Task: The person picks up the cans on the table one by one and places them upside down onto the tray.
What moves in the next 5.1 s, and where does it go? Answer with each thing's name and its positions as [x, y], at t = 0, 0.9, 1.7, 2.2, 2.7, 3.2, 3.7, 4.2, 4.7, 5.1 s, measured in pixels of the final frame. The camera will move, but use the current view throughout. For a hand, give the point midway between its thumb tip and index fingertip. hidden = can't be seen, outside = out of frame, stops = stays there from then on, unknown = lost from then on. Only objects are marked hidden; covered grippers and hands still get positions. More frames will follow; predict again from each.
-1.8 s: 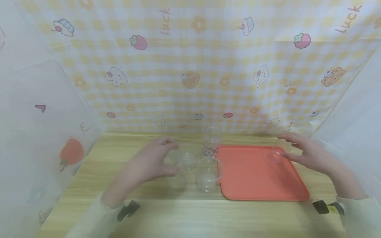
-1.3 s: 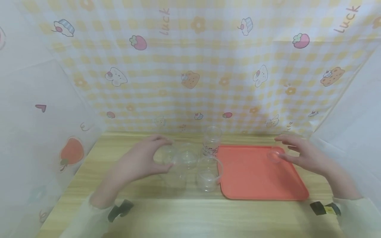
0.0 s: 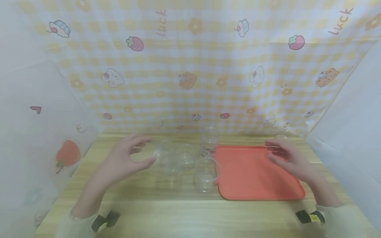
clear plastic can: [163, 157] [170, 154] [175, 152] [178, 151] [182, 148] [184, 147] [186, 146] [187, 146] [188, 146] [191, 146]
left hand: [152, 150] [151, 145] [152, 140] [154, 140] [159, 138] [161, 138] [163, 138] [165, 138] stops
right hand: [265, 151] [263, 149] [262, 147] [259, 145] [258, 144] [255, 143] [251, 141] [250, 141] [248, 140] [246, 140]

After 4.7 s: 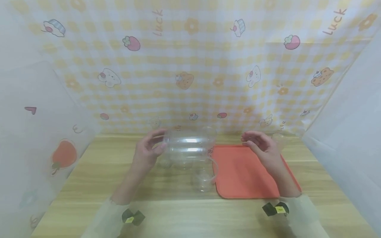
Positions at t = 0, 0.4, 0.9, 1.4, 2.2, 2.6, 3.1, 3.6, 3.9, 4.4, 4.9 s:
clear plastic can: [186, 145] [188, 145] [191, 144] [192, 145] [194, 146] [197, 146] [199, 146] [200, 146] [202, 146] [204, 147] [207, 147]
left hand: [164, 138] [166, 138] [168, 137] [168, 138] [172, 139] [174, 139] [177, 139] [178, 139] [180, 139] [183, 140] [185, 140]
right hand: [245, 140] [243, 139] [240, 138] [236, 138] [231, 139] [229, 138] [227, 139] [226, 139] [224, 140] [220, 146] [219, 147]

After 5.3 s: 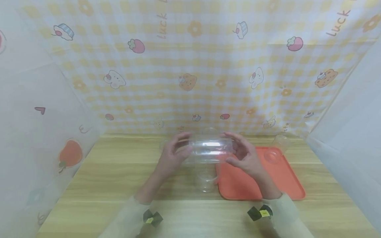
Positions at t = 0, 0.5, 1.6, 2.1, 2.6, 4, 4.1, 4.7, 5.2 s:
clear plastic can: [211, 148] [219, 146] [245, 145] [247, 145] [248, 144] [255, 145] [255, 145] [258, 146] [260, 147]
left hand: [190, 141] [195, 149] [211, 169] [221, 166] [217, 171] stops
right hand: [223, 147] [231, 144] [259, 142] [261, 142] [261, 142] [269, 143] [269, 144] [273, 145] [274, 146]

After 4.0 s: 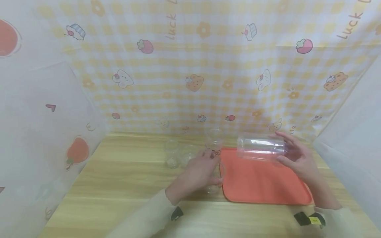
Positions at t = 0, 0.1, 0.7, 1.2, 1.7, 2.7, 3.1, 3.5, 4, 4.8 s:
clear plastic can: [261, 147] [262, 147] [265, 148] [267, 149] [270, 151] [272, 155] [271, 160] [271, 164] [276, 167] [289, 171]
right hand: [276, 146] [276, 146] [280, 148] [281, 149] [285, 150] [287, 151] [285, 155] [282, 158] [281, 160] [283, 163]

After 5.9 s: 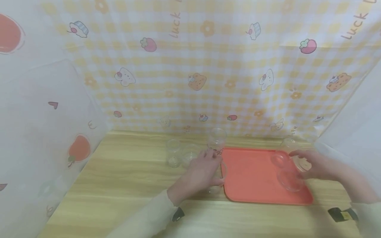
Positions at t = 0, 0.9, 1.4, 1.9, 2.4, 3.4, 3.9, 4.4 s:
clear plastic can: [213, 177] [213, 177] [213, 177] [212, 174] [211, 172] [212, 169] [212, 167] [211, 165]
left hand: [221, 174] [221, 173] [222, 174] [220, 171] [219, 170] [214, 164] [211, 160] [209, 157]
right hand: [292, 168] [294, 160] [301, 156] [300, 155] [301, 153] [302, 151] [300, 150] [298, 150]

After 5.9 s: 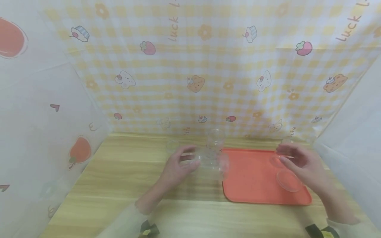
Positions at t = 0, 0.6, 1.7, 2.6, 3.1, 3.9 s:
clear plastic can: [210, 163] [211, 163] [218, 162] [225, 161] [229, 160] [236, 162]
left hand: [195, 155] [196, 155] [202, 155] [208, 153] [211, 153] [218, 154]
right hand: [279, 155] [274, 156] [257, 158] [251, 159] [249, 160] [244, 162]

